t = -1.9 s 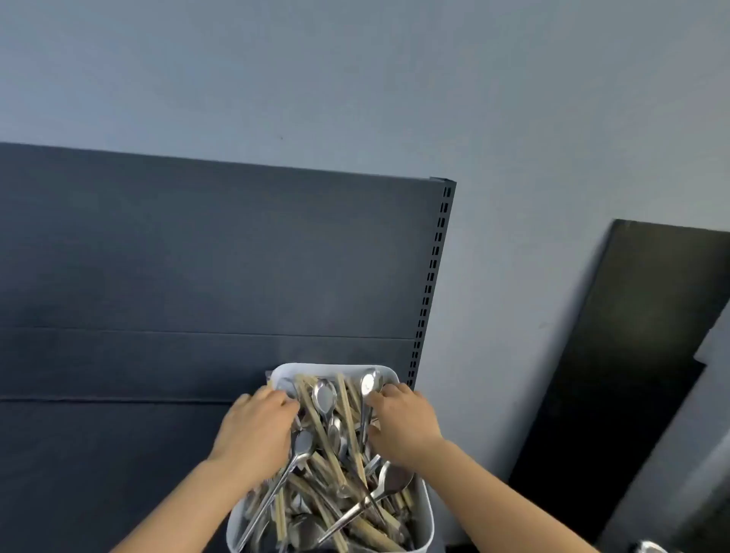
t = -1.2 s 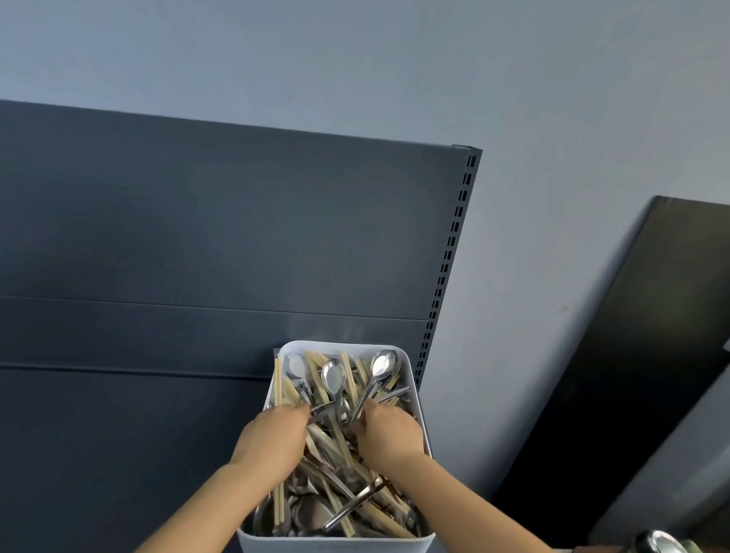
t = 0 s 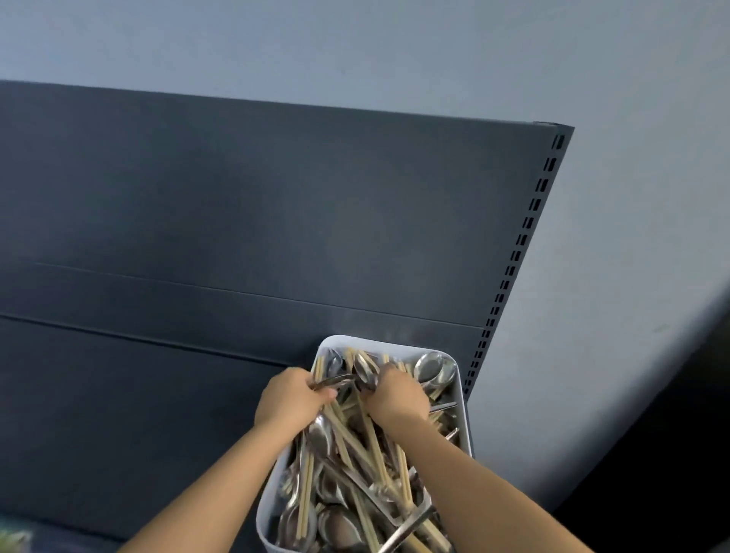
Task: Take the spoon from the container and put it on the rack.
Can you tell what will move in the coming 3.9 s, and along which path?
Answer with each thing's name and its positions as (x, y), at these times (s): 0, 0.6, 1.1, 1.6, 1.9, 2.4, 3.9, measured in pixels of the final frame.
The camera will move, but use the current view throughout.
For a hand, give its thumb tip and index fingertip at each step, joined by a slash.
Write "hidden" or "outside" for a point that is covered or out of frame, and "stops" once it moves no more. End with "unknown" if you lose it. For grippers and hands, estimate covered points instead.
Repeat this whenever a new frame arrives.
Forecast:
bunch of metal spoons: (328, 382) (290, 360) (54, 353) outside outside outside outside
bunch of metal spoons: (366, 372) (338, 331) (166, 327) outside outside outside outside
left hand: (332, 387)/(319, 404) (280, 359)/(282, 379) (82, 359)/(90, 382) outside outside outside outside
right hand: (373, 388)/(382, 379) (351, 340)/(356, 345) (195, 321)/(202, 339) outside outside outside outside/(13, 353)

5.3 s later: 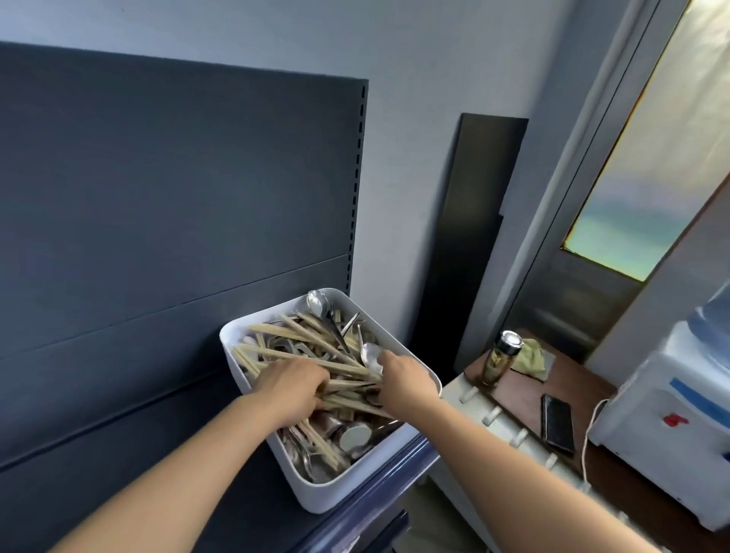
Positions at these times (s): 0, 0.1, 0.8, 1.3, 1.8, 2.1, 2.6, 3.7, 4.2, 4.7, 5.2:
bunch of metal spoons: hidden (344, 378) (306, 352) (305, 337) (309, 322) (314, 326) (306, 340) outside hidden hidden hidden
bunch of metal spoons: (372, 358) (366, 350) (330, 319) (321, 319) (333, 326) (333, 329) (326, 332) outside hidden hidden hidden
left hand: (322, 393)/(321, 387) (323, 385)/(323, 388) (307, 371)/(295, 372) (308, 342)/(283, 352) (299, 334)/(294, 348) (314, 339)/(299, 342) (325, 343)/(308, 348) outside unknown
right hand: (391, 383)/(382, 363) (390, 367)/(382, 354) (333, 331)/(339, 337) (327, 338)/(333, 341) (335, 337)/(337, 346) (335, 339)/(333, 345) (332, 342)/(328, 345) outside unknown

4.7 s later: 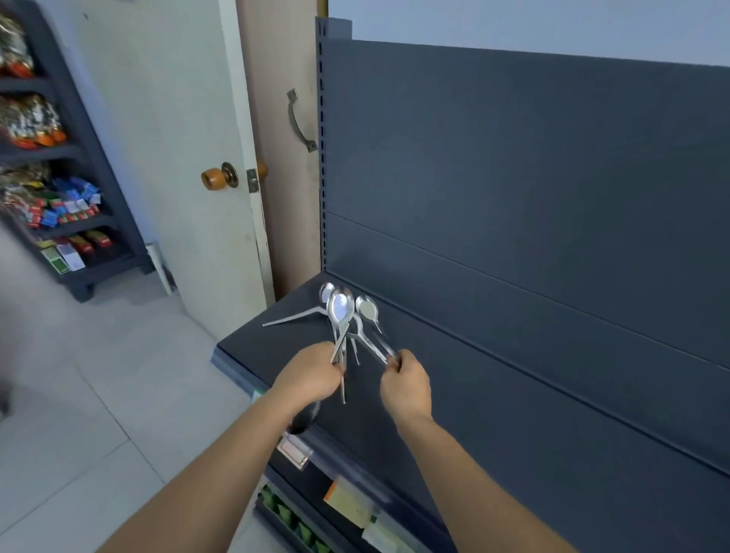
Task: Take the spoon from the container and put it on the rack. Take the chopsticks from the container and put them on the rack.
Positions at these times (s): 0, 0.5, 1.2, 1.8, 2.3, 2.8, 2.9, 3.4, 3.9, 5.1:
bunch of metal spoons: (339, 340) (319, 327) (317, 327) hidden hidden hidden hidden hidden hidden hidden
bunch of metal spoons: (374, 344) (355, 343) (366, 360) stops
bunch of wrapped chopsticks: hidden hidden hidden hidden hidden hidden hidden outside outside (715, 444)
left hand: (341, 361)/(336, 369) (315, 340)/(320, 336) (356, 344)/(363, 333) (630, 496)/(639, 471) outside outside outside outside outside outside
right hand: (397, 358)/(392, 373) (355, 355)/(359, 348) (396, 376)/(415, 353) outside outside outside outside outside outside outside

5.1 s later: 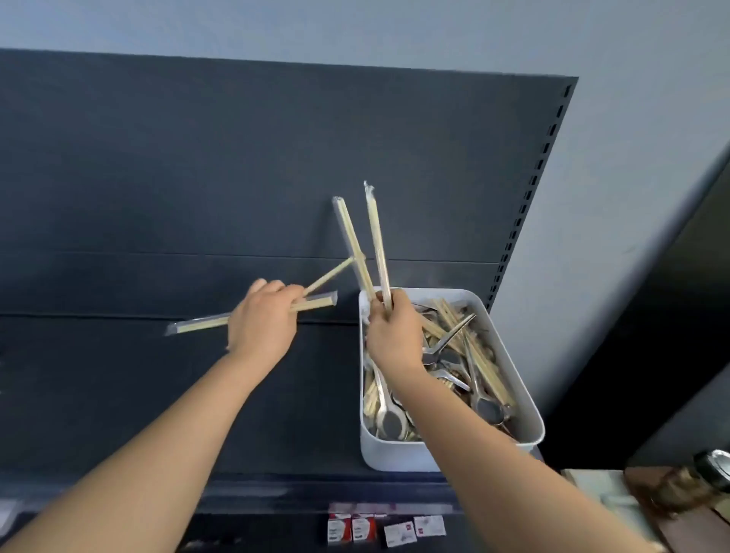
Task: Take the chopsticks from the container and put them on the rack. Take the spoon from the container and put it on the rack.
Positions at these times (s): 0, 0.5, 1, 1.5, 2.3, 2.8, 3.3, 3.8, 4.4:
bunch of wrapped chopsticks: (274, 308) (159, 368) (172, 398) (170, 400) (149, 384) stops
bunch of wrapped chopsticks: (372, 268) (221, 342) (196, 358) (203, 365) stops
bunch of metal spoons: hidden hidden hidden hidden (433, 343) (442, 337) (449, 313) (420, 330) (379, 265)
bunch of metal spoons: hidden hidden hidden hidden hidden (471, 377) (461, 342) (442, 362) (444, 313)
left hand: (284, 300)/(302, 295) (157, 350)/(163, 353) (154, 383)/(165, 374) (155, 391)/(171, 369) (308, 369)/(316, 351) (412, 346)/(418, 350) (431, 326)/(427, 331) (394, 342)/(396, 348) (376, 263)/(379, 285)
right hand: (377, 298)/(374, 308) (209, 360)/(219, 354) (206, 366)/(205, 364) (205, 369)/(219, 370) (377, 390)/(386, 369) (473, 396)/(479, 392) (469, 362)/(474, 358) (451, 378)/(450, 368) (435, 327)/(444, 335)

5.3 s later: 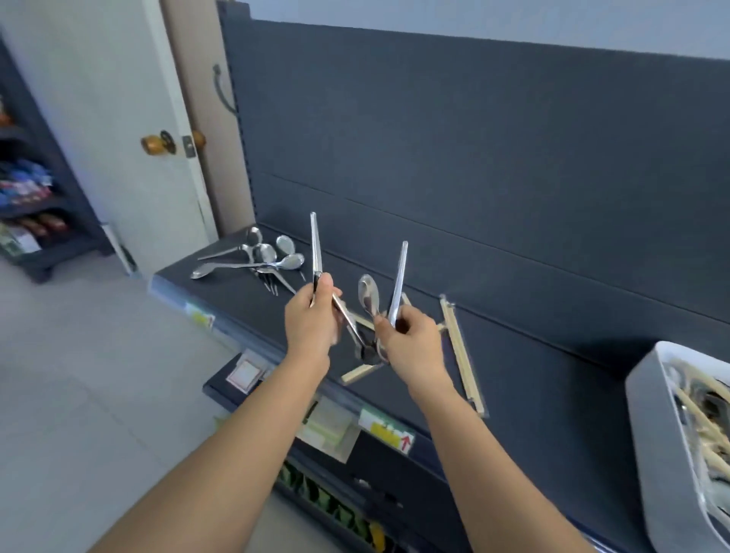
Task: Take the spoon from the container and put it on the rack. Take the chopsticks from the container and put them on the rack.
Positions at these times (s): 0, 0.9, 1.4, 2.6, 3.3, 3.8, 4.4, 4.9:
bunch of metal spoons: (325, 291) (233, 233) (244, 251) hidden hidden hidden hidden hidden
bunch of metal spoons: (386, 308) (283, 261) (277, 264) hidden hidden hidden hidden hidden
bunch of wrapped chopsticks: hidden hidden hidden hidden outside outside (681, 353) (515, 314)
bunch of wrapped chopsticks: hidden hidden hidden outside outside outside outside (617, 326)
left hand: (323, 273)/(340, 294) (250, 237)/(242, 238) (254, 267)/(254, 257) (509, 374)/(520, 361) outside outside (707, 352)/(727, 358) (519, 318)/(509, 325)
right hand: (376, 315)/(392, 335) (276, 274)/(291, 258) (268, 275)/(288, 262) (571, 447)/(608, 438) outside outside outside (645, 373)/(650, 390)

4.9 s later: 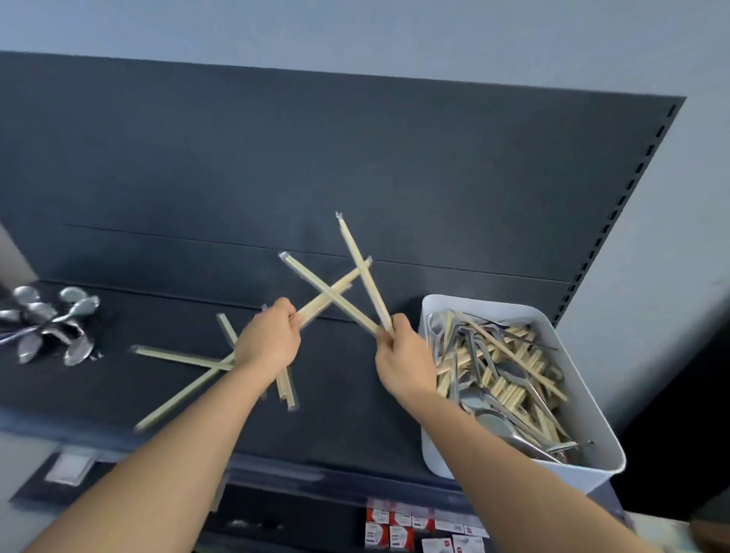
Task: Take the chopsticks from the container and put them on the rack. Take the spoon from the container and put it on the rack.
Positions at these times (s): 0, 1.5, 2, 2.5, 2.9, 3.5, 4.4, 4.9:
bunch of wrapped chopsticks: (314, 306) (228, 337) stops
bunch of wrapped chopsticks: (363, 294) (260, 354) stops
metal spoon: hidden hidden hidden (481, 396) (501, 375) (496, 355) (463, 365) (306, 360)
bunch of metal spoons: hidden hidden hidden (503, 403) (525, 366) (517, 343) (505, 301) (334, 312)
left hand: (293, 309)/(290, 318) (304, 333)/(314, 318) (464, 399)/(468, 386) (477, 407)/(486, 389) (497, 389)/(480, 379) (483, 364)/(482, 363) (453, 314)/(464, 300) (287, 300)/(297, 296)
right hand: (383, 326)/(387, 339) (363, 357)/(373, 337) (517, 429)/(521, 419) (511, 422)/(526, 420) (534, 382)/(537, 383) (517, 369)/(524, 376) (489, 310)/(500, 333) (322, 306)/(336, 327)

